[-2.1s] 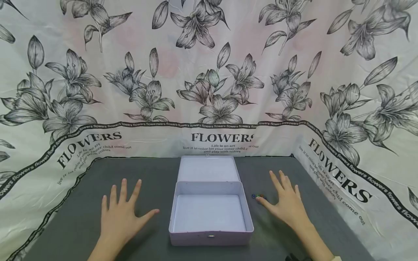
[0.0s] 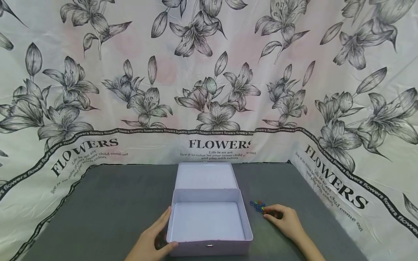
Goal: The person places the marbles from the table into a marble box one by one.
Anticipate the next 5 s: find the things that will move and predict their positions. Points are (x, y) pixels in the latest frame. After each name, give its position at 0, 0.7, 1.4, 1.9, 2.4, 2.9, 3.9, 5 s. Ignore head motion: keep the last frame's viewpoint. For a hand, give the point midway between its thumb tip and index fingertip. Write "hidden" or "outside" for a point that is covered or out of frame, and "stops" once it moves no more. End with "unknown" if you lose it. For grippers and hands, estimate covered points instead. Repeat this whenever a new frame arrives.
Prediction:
red marble: (265, 211) (264, 209) (246, 193) (229, 190) (213, 189) (202, 198) (199, 234) (199, 234)
right hand: (266, 213) (267, 207) (249, 193) (232, 190) (215, 189) (205, 198) (208, 204) (262, 198)

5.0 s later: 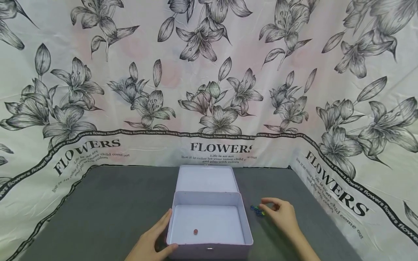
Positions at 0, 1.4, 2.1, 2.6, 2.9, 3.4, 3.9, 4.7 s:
yellow-green marble: hidden (262, 213) (258, 204) (239, 190) (228, 189) (213, 187) (207, 192) (208, 210)
right hand: (262, 202) (265, 211) (260, 203) (242, 191) (232, 189) (216, 189) (210, 195) (211, 212)

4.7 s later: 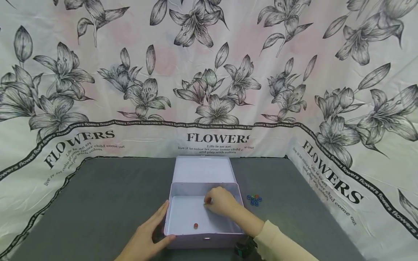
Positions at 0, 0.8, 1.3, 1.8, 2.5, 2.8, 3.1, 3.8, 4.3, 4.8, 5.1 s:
yellow-green marble: (205, 203) (200, 228) stops
blue marble: (260, 199) (260, 199) hidden hidden (260, 201) (259, 201) (258, 200) (259, 199) (256, 194) (247, 184) (239, 181)
right hand: (209, 203) (218, 185) (239, 181) (262, 193) (262, 200) (261, 199) (260, 198) (260, 196) (259, 193) (250, 184) (242, 181)

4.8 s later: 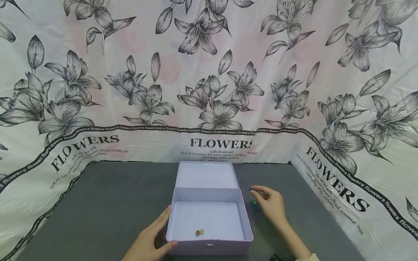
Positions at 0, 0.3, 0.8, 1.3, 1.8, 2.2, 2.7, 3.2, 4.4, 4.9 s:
blue marble: (250, 189) (242, 186) (223, 183) (207, 188) (205, 208) (208, 215) (198, 237) stops
right hand: (253, 189) (245, 186) (227, 183) (210, 188) (209, 206) (211, 213) (213, 198) (241, 186) (261, 203) (260, 203)

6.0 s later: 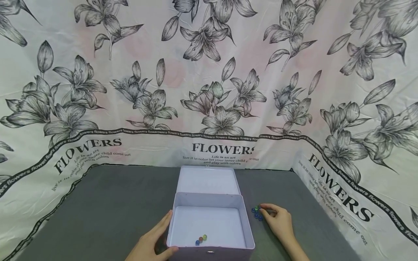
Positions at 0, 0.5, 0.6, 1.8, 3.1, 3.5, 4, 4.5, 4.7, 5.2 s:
blue marble: (260, 208) (256, 205) (256, 204) (227, 187) (206, 209) (208, 214) (207, 241) stops
right hand: (262, 206) (259, 204) (258, 203) (231, 187) (209, 208) (212, 214) (212, 209) (225, 199) (236, 195) (258, 195)

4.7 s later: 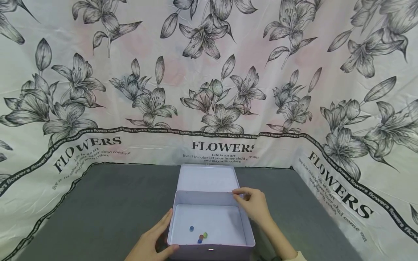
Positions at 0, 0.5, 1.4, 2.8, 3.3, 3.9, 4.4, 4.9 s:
blue marble: (260, 216) (260, 216) (260, 216) (260, 215) (259, 213) (258, 205) (250, 193) (236, 189)
right hand: (236, 193) (258, 193) (261, 207) (261, 213) (261, 212) (261, 205) (253, 194) (238, 188)

